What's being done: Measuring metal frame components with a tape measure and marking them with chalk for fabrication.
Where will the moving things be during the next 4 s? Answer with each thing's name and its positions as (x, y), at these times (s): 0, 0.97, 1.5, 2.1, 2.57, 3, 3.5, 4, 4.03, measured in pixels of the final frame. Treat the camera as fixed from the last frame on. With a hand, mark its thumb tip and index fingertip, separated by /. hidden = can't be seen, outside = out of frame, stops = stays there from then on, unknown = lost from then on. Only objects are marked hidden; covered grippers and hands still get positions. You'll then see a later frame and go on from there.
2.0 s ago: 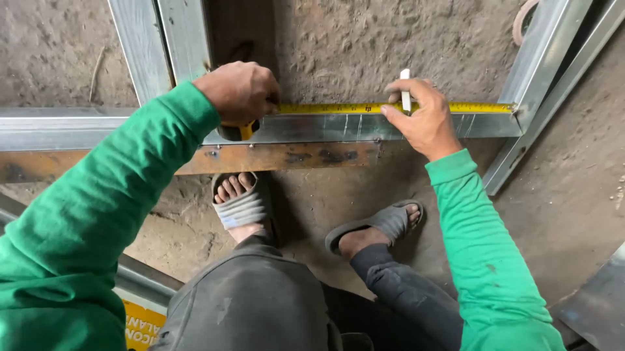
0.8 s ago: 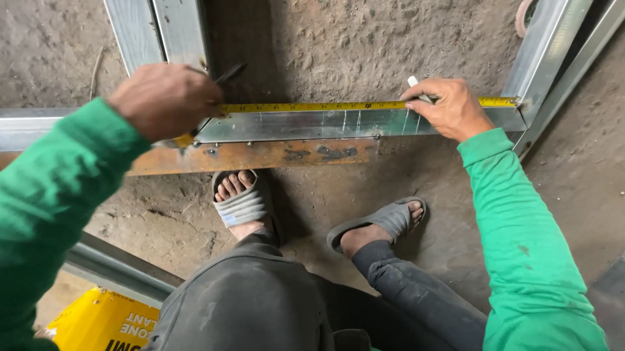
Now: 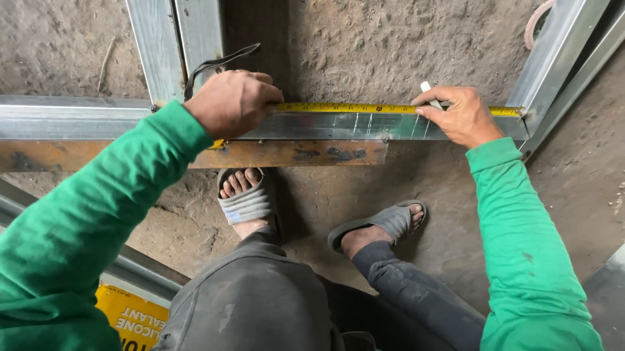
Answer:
white chalk stick: (431, 96) (355, 85) (330, 82) (330, 111) (312, 120) stops
left hand: (277, 105)/(271, 109) (270, 101)/(280, 106) (274, 103)/(280, 108) (271, 102)/(283, 102) (268, 103)/(278, 106) stops
right hand: (420, 116)/(418, 108) (346, 109)/(346, 95) (318, 109)/(323, 91) (328, 112)/(337, 95) (309, 118)/(315, 118) (307, 118)/(313, 118) (308, 120)/(315, 121) stops

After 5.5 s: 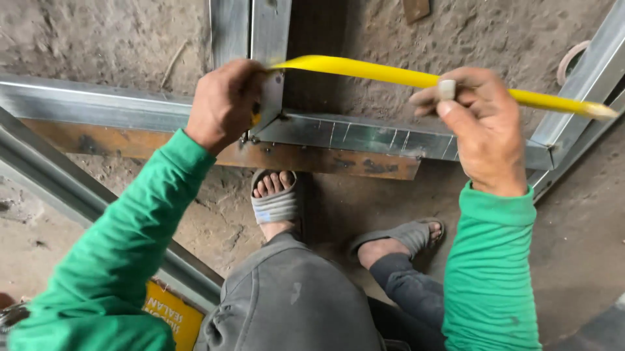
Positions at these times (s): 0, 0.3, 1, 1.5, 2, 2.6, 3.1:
yellow tape measure: (253, 110) (288, 156) (499, 119) (515, 155) (530, 163) (502, 149) (493, 148)
white chalk stick: (446, 91) (465, 99) (528, 126) hidden hidden hidden hidden
left hand: (264, 83)/(270, 76) (299, 116)/(306, 117) (507, 71)/(500, 79) (437, 62)/(435, 64) (366, 139)/(371, 133) (305, 104)/(290, 114) (295, 96)/(286, 112)
right hand: (440, 102)/(443, 75) (381, 114)/(395, 122) (466, 130)/(508, 49) (494, 171)/(490, 116) (521, 170)/(510, 143) (497, 158)/(483, 125) (489, 157)/(475, 127)

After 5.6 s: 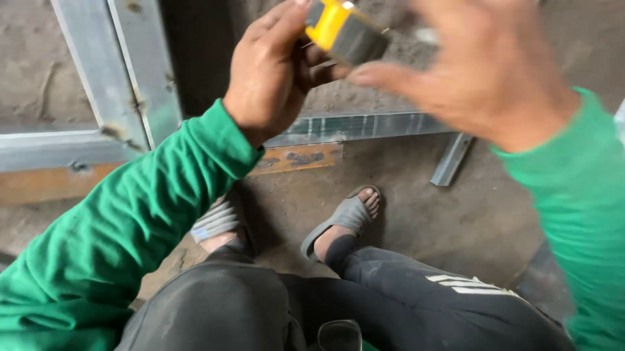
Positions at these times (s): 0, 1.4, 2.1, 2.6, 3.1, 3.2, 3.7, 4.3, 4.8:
yellow tape measure: (344, 33) (249, 236) (252, 237) (250, 236) (247, 235) (247, 235) (250, 232) stops
white chalk stick: (426, 36) (262, 130) (271, 132) (278, 130) (280, 162) (302, 125) (328, 126) (346, 125) (341, 124)
left hand: (313, 2)/(324, 15) (270, 218)/(261, 226) (270, 219)/(270, 224) (270, 216)/(265, 224) (269, 217)/(264, 224) (267, 216)/(262, 224) (272, 214)/(265, 221) (273, 214)/(270, 220) (274, 213)/(273, 220)
right hand: (352, 75)/(396, 21) (260, 128)/(260, 126) (276, 135)/(275, 131) (277, 129)/(275, 127) (276, 165)/(275, 162) (305, 129)/(304, 121) (327, 124)/(325, 123) (344, 126)/(342, 122) (341, 124)/(340, 123)

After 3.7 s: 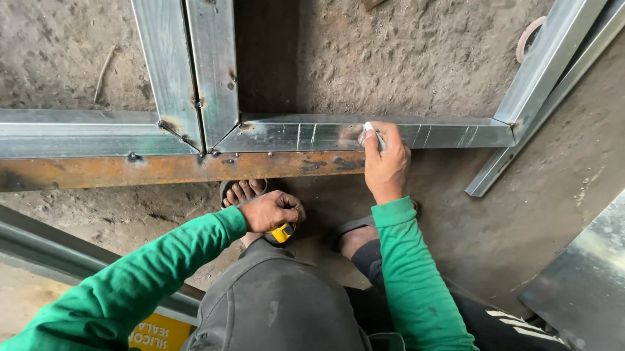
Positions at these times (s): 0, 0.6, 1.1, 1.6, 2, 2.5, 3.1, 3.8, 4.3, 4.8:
yellow tape measure: (281, 232) (282, 232) (283, 230) (284, 238) (292, 234) (296, 232) stops
white chalk stick: (373, 134) (392, 134) (387, 132) (590, 106) (455, 140) (440, 136) (429, 174) (480, 136) (467, 161) (490, 135)
left hand: (304, 216)/(297, 222) (305, 215)/(301, 221) (305, 214)/(304, 221) (304, 221)/(302, 227) (306, 215)/(305, 212) stops
right hand: (373, 131)/(371, 130) (390, 135)/(388, 130) (387, 132)/(385, 130) (577, 103)/(583, 92) (451, 139)/(453, 133) (437, 137)/(439, 134) (429, 175)/(431, 177) (480, 139)/(478, 131) (469, 160)/(469, 163) (492, 137)/(490, 130)

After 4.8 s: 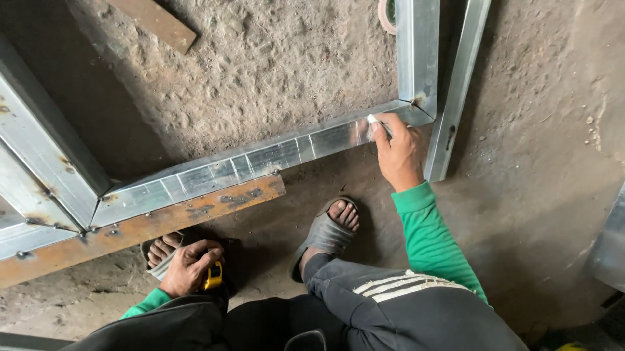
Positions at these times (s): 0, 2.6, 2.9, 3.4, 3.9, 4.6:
yellow tape measure: (212, 276) hidden hidden hidden hidden outside

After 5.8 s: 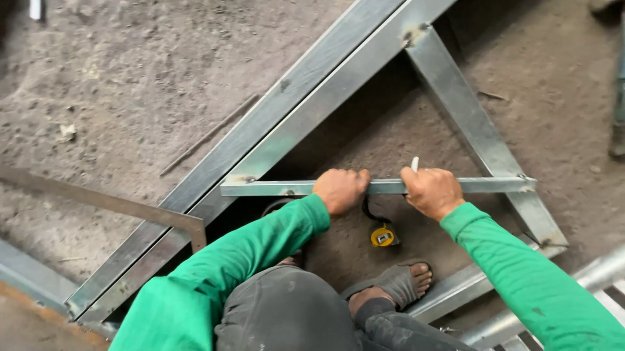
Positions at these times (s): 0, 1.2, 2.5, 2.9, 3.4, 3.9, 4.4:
yellow tape measure: (384, 236) (384, 236) (428, 211) (360, 141) (390, 109) (401, 113) (404, 114)
white chalk stick: (414, 166) outside (534, 254) hidden hidden hidden hidden
thin square metal tube: (379, 186) outside outside stops
left hand: (358, 187)/(357, 182) (412, 223)/(408, 218) (511, 280)/(536, 233) (424, 194)/(416, 179) (443, 135)/(426, 126) (456, 135)/(445, 131) (463, 136)/(453, 138)
right hand: (413, 191)/(414, 183) outside (508, 249)/(505, 241) (522, 266)/(522, 268) (523, 235)/(513, 236) (528, 237)/(519, 237) (529, 251)/(519, 243)

